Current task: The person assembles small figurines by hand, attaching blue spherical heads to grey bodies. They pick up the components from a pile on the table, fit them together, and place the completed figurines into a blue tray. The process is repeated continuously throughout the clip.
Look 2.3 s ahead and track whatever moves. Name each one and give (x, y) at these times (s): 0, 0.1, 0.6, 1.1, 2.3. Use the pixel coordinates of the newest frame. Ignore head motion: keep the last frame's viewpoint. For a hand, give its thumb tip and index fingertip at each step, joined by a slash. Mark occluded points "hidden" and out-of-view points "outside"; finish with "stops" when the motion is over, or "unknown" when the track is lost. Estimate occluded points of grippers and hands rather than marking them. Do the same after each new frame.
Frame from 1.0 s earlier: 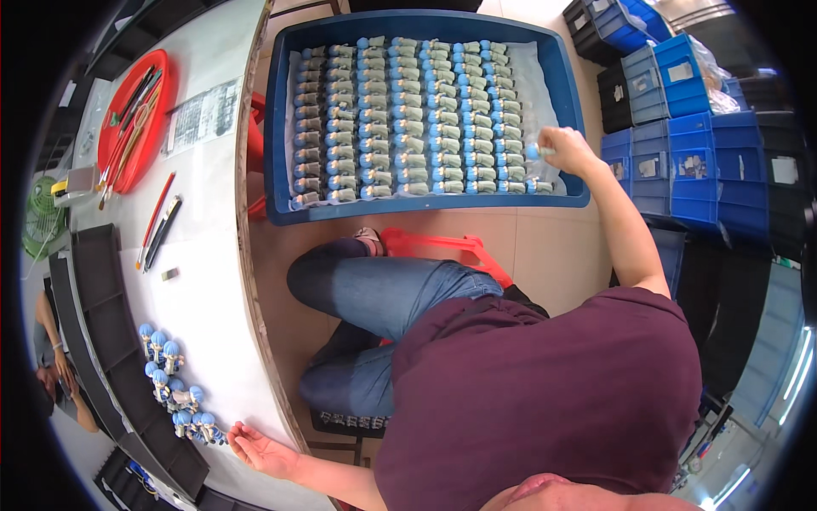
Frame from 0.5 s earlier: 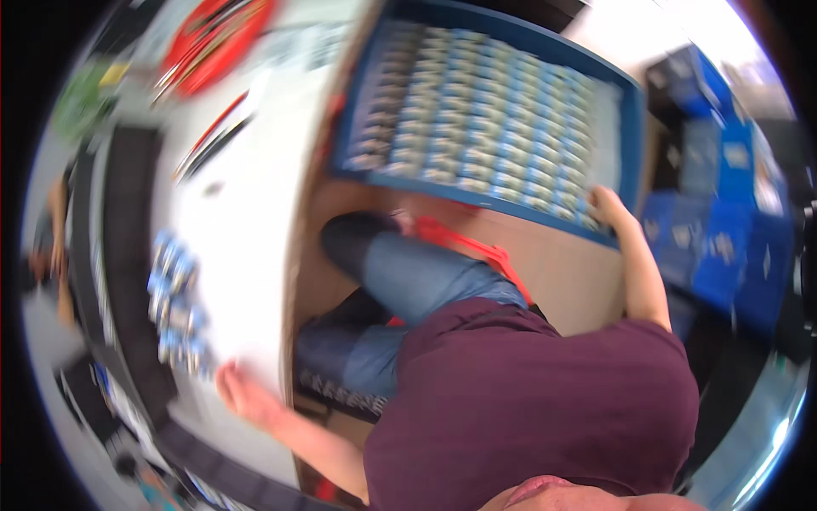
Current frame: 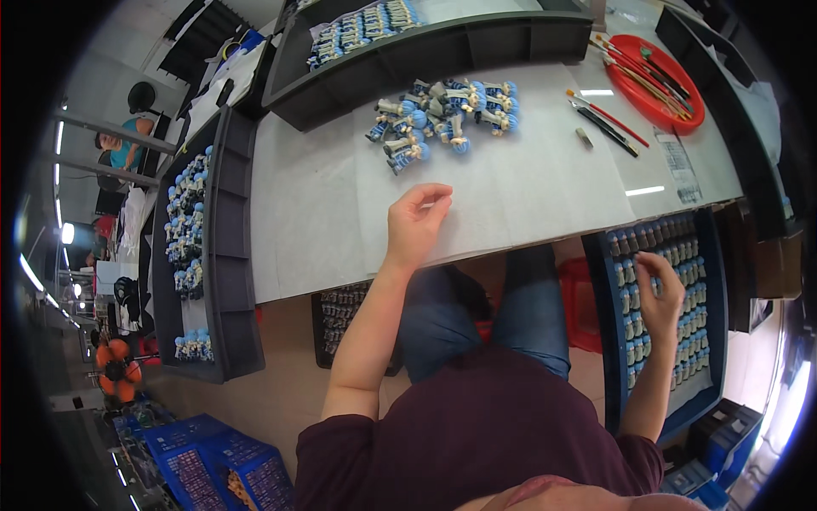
blue-headed grey figurine: (407, 156) (407, 156) (424, 168) (430, 196) (433, 199)
left hand: (446, 198)/(448, 187) (438, 179)/(437, 165) (433, 182)/(423, 168) (411, 183)/(418, 168) (412, 181)/(426, 173)
right hand: (644, 271)/(644, 260) (580, 239)/(577, 228) (445, 200)/(452, 168) (441, 215)/(440, 190) (436, 225)/(444, 196)

